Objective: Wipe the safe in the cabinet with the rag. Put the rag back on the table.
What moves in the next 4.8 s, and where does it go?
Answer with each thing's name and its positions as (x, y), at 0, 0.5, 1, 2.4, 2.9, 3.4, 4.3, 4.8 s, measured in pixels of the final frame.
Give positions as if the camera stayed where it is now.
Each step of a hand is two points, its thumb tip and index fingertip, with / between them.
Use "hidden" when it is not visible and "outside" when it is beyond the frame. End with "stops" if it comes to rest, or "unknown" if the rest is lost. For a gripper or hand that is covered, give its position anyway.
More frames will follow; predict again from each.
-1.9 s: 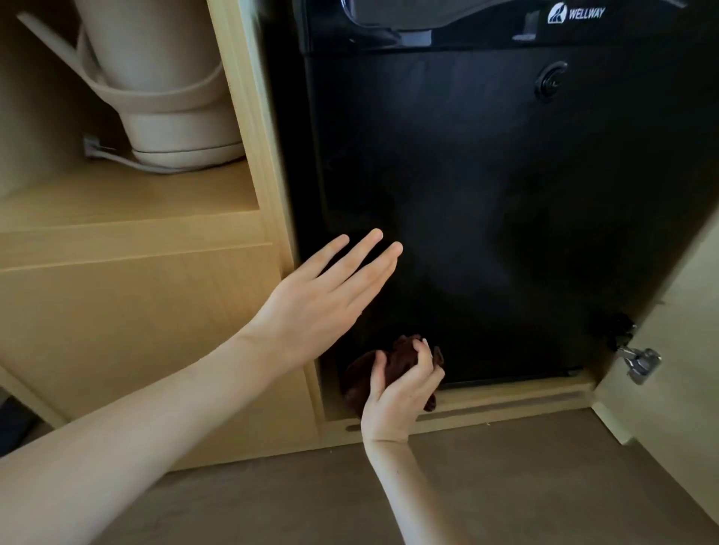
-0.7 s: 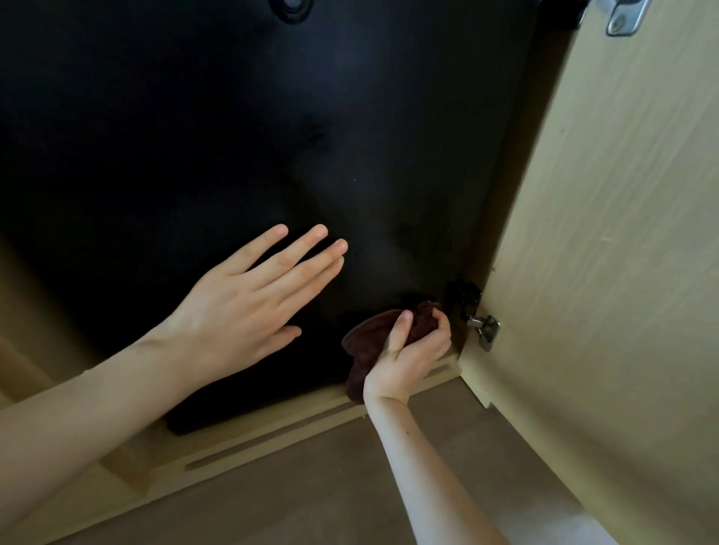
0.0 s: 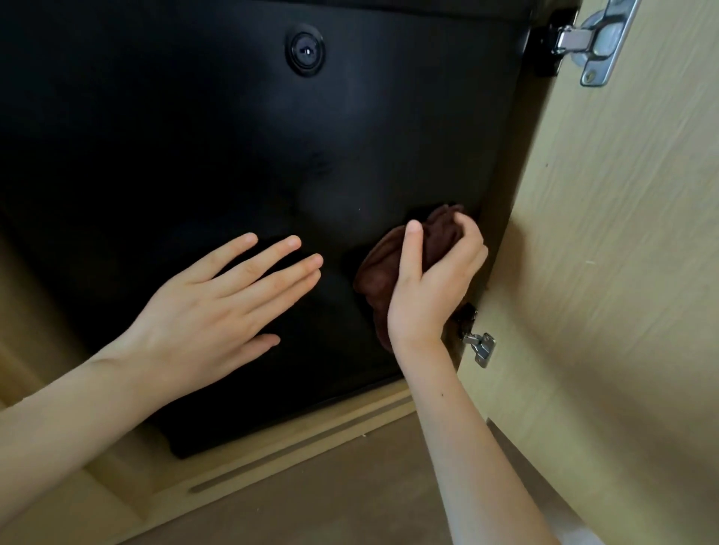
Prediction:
dark brown rag: (400, 267) (398, 334) (359, 363) (268, 328) (221, 411) outside hidden hidden
left hand: (278, 315)/(309, 254) (257, 329)/(285, 258) (215, 340)/(248, 263) (179, 334)/(185, 231) (171, 368)/(180, 324) outside unknown
right hand: (418, 222)/(454, 217) (422, 294)/(449, 292) (381, 326)/(411, 322) (227, 311)/(254, 276) (229, 367)/(267, 333) (217, 455)/(289, 403) unknown

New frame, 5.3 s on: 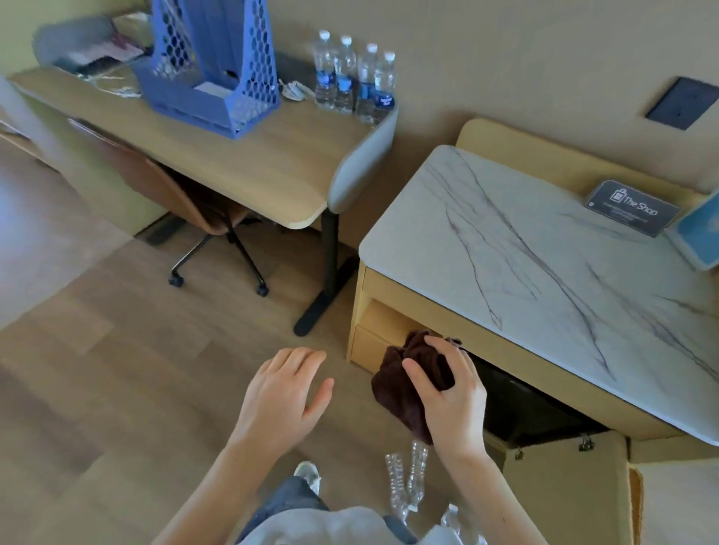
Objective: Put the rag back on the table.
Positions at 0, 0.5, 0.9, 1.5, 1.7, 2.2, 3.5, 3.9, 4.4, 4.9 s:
dark brown rag: (409, 382) (224, 268) (129, 236) (133, 112) (175, 111) (216, 92) (304, 148) (311, 145) (326, 144) (341, 129)
left hand: (328, 379)/(322, 363) (101, 291)/(95, 287) (23, 297)/(16, 308) (63, 112)/(63, 124) (112, 100)/(114, 111) (190, 81)/(199, 91) (298, 138)/(294, 139) (299, 149)/(309, 138) (314, 145)/(322, 142) (333, 134)/(341, 125)
right hand: (407, 364)/(420, 342) (216, 253)/(223, 229) (111, 221)/(109, 203) (126, 102)/(128, 88) (171, 102)/(179, 90) (224, 83)/(234, 75) (309, 132)/(317, 129) (315, 148)/(324, 141) (320, 145)/(335, 142) (338, 135)/(350, 124)

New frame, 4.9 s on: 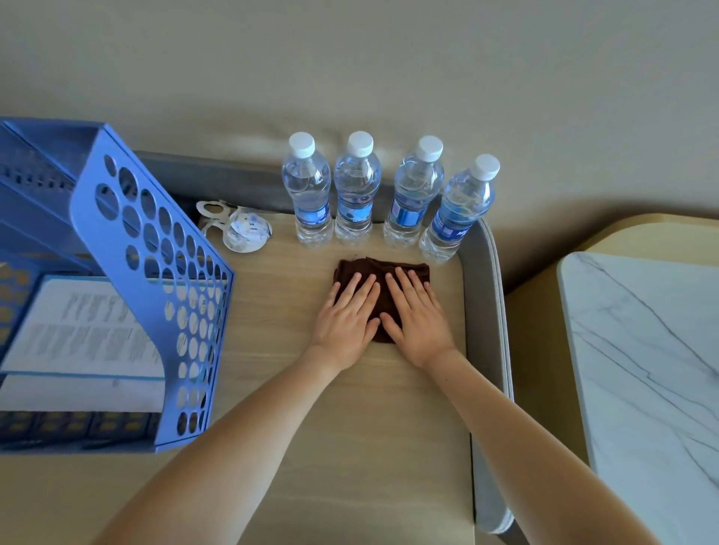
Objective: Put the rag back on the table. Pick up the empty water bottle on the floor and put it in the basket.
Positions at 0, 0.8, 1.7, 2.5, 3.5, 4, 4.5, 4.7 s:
dark brown rag: (381, 294) (379, 313) (379, 313) hidden hidden hidden hidden hidden
left hand: (377, 318)/(375, 282) outside/(223, 489) outside unknown
right hand: (383, 312)/(391, 274) outside/(337, 495) outside unknown

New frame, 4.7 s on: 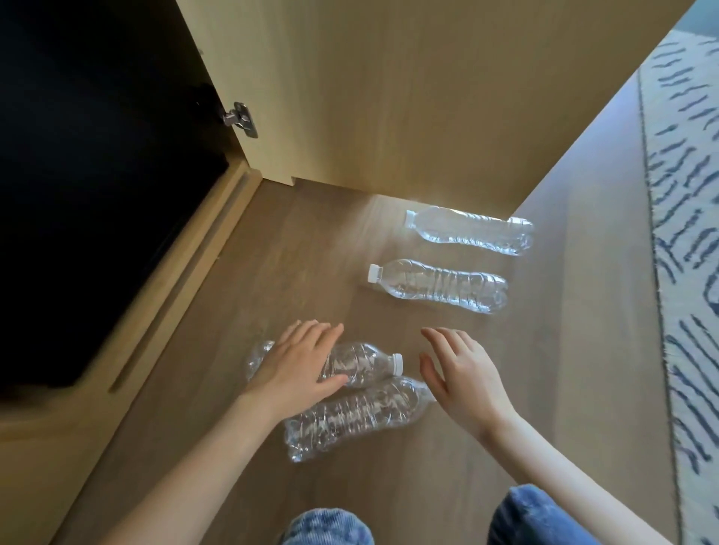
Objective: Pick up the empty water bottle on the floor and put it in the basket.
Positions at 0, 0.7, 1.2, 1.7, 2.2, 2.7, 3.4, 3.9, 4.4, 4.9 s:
empty clear plastic bottle: (339, 363) (337, 330) (332, 340) hidden hidden hidden hidden hidden hidden hidden
left hand: (349, 373)/(341, 320) (357, 348)/(333, 312) (355, 337)/(322, 316) unknown
right hand: (429, 360)/(430, 335) (418, 307)/(429, 253) (429, 312)/(442, 275) unknown

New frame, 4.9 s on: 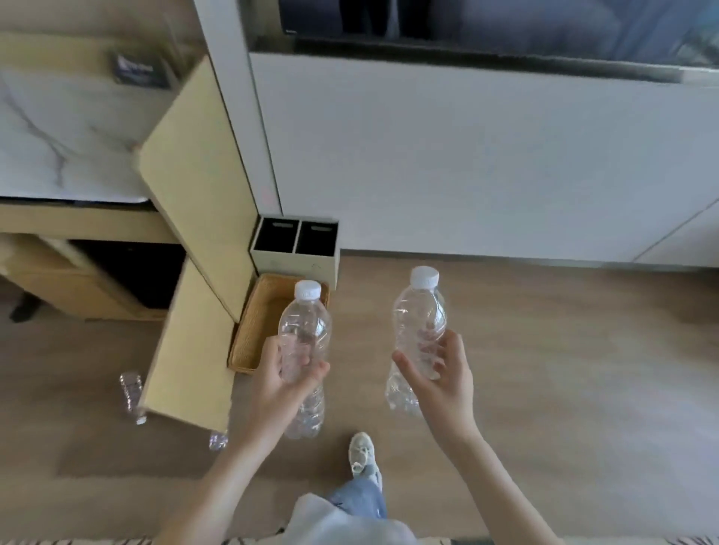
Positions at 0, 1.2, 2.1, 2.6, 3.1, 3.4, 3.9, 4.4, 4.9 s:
empty clear plastic bottle: (303, 360) (261, 269) (283, 357) (278, 352) (281, 345) (284, 340) (284, 340) (284, 340) hidden
empty clear plastic bottle: (415, 339) (263, 209) (284, 335) (280, 333) (281, 331) (281, 331) (281, 331) (281, 331) hidden
left hand: (330, 365)/(305, 341) (254, 250)/(248, 269) (279, 347)/(278, 361) (281, 344)/(274, 363) (249, 260)/(242, 266) (218, 167)/(201, 171) (260, 172)/(230, 193) (233, 308)/(219, 342) outside
right hand: (393, 354)/(420, 335) (265, 219)/(259, 212) (280, 340)/(279, 333) (277, 333)/(277, 323) (248, 243)/(244, 243) (229, 158)/(217, 159) (255, 145)/(234, 154) (210, 236)/(189, 243) (92, 383)/(78, 381)

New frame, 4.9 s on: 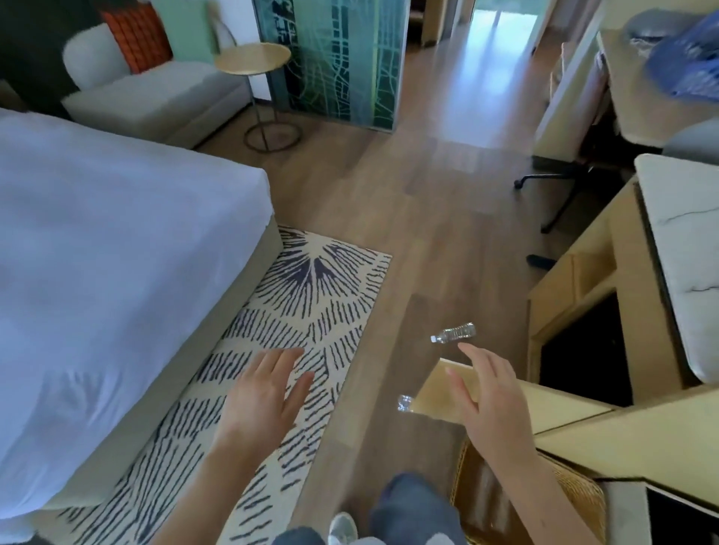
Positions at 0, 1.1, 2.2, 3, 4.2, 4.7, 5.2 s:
empty clear plastic bottle: (454, 334) (454, 334) (454, 334) (450, 332) (445, 363) (442, 359) (463, 309)
empty clear plastic bottle: (406, 403) (406, 403) (406, 403) (406, 403) (422, 408) (417, 398) (452, 340)
left hand: (310, 367)/(300, 360) (476, 143)/(474, 149) (488, 184)/(494, 196) (450, 320)/(469, 331) (441, 354)/(450, 356) (439, 352)/(447, 353) (463, 303)/(469, 301)
right hand: (452, 372)/(456, 354) (533, 185)/(550, 194) (459, 233)/(468, 247) (433, 354)/(438, 365) (412, 396)/(402, 413) (407, 386)/(400, 396) (434, 328)/(435, 344)

